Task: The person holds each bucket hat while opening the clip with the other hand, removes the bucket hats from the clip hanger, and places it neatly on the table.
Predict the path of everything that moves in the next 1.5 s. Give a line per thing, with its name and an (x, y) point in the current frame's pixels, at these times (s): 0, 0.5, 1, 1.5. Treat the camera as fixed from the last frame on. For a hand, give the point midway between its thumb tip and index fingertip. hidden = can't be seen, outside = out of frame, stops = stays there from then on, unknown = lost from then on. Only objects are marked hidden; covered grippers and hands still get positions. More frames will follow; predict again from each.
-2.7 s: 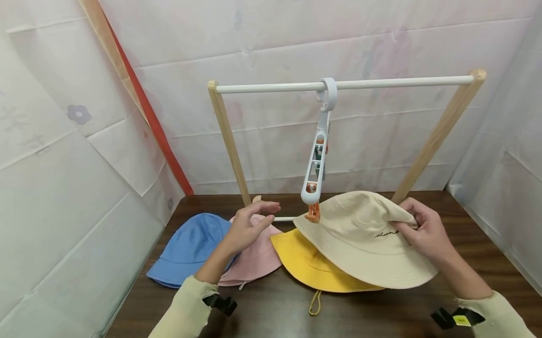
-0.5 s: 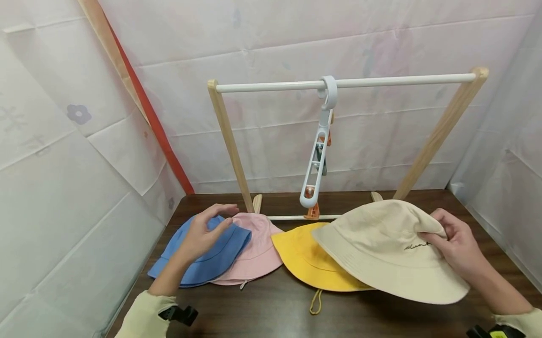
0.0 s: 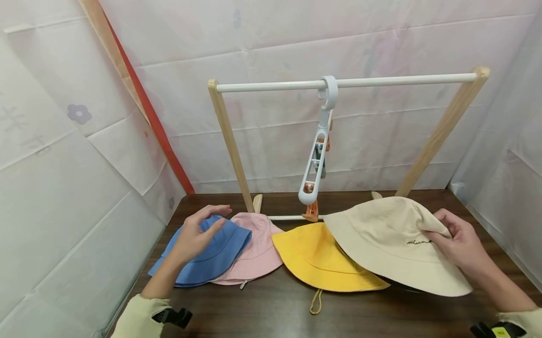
left hand: (219, 215) (214, 217) (210, 218) (205, 221)

